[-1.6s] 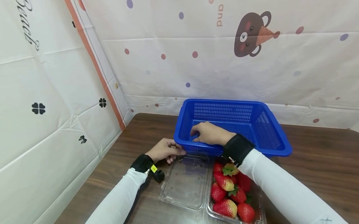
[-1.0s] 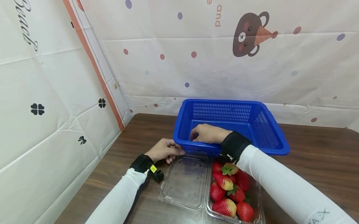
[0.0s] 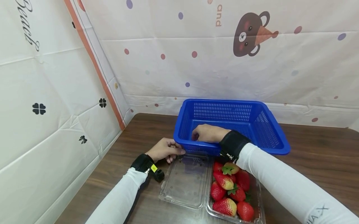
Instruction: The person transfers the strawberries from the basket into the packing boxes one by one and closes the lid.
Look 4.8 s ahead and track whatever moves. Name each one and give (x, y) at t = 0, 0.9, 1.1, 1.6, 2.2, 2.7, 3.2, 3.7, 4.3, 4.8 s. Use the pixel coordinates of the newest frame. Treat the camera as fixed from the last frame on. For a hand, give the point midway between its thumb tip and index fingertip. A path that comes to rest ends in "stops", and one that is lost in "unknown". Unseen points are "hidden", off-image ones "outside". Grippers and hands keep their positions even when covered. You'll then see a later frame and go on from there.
red strawberry: hidden hidden hidden (193, 137) (192, 135) (195, 133) (199, 133) (205, 133) (213, 133) (221, 135)
right hand: (194, 145) (194, 144) (193, 143) (193, 139) (192, 135) (195, 134) (201, 134) (207, 135) (215, 135) (223, 137)

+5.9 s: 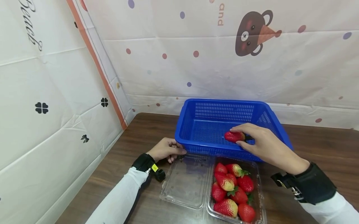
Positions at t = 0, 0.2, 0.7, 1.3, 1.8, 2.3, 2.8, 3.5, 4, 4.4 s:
red strawberry: (234, 136) (237, 135) (234, 143) (238, 160) (238, 169) (241, 176) (242, 179) (243, 183) stops
right hand: (237, 140) (239, 138) (238, 147) (239, 164) (241, 173) (242, 180) (243, 183) (243, 188) stops

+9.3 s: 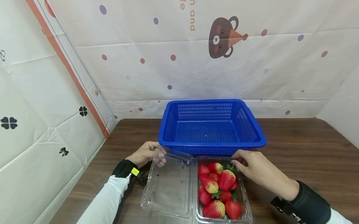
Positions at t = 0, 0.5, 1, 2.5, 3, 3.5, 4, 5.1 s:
red strawberry: (227, 180) (227, 180) (227, 180) (227, 180) (227, 180) (227, 180) (227, 180) (220, 183)
clear plastic clamshell box: (196, 188) (196, 190) (196, 190) (210, 189) (214, 189) (214, 191) (214, 190) (211, 192)
left hand: (164, 157) (170, 161) (179, 167) (189, 169) (192, 170) stops
right hand: (235, 164) (234, 165) (233, 166) (231, 168) (232, 168) (230, 168) (230, 165) (227, 165)

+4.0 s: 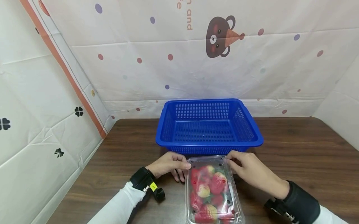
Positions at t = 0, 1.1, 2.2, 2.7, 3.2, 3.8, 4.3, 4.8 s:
red strawberry: (218, 183) (216, 184) (217, 184) (217, 185) (212, 187) (210, 191) (210, 192) (214, 190)
clear plastic clamshell box: (211, 190) (208, 191) (209, 191) (208, 191) (201, 190) (198, 191) (198, 191) (202, 188)
left hand: (190, 170) (190, 169) (190, 169) (190, 169) (191, 164) (193, 163) (193, 162) (189, 166)
right hand: (227, 164) (224, 164) (224, 164) (224, 164) (222, 167) (217, 169) (216, 169) (224, 168)

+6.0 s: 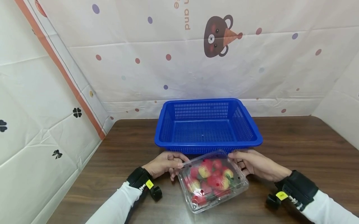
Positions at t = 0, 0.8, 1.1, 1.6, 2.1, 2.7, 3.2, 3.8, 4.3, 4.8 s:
red strawberry: (218, 182) (214, 184) (216, 182) (216, 180) (214, 178) stops
clear plastic clamshell box: (212, 180) (210, 180) (212, 178) (212, 176) (211, 173) stops
left hand: (186, 165) (183, 160) (184, 161) (184, 173) (183, 186) (182, 189) stops
right hand: (233, 159) (238, 168) (240, 168) (241, 168) (241, 168) (242, 170) (246, 193) stops

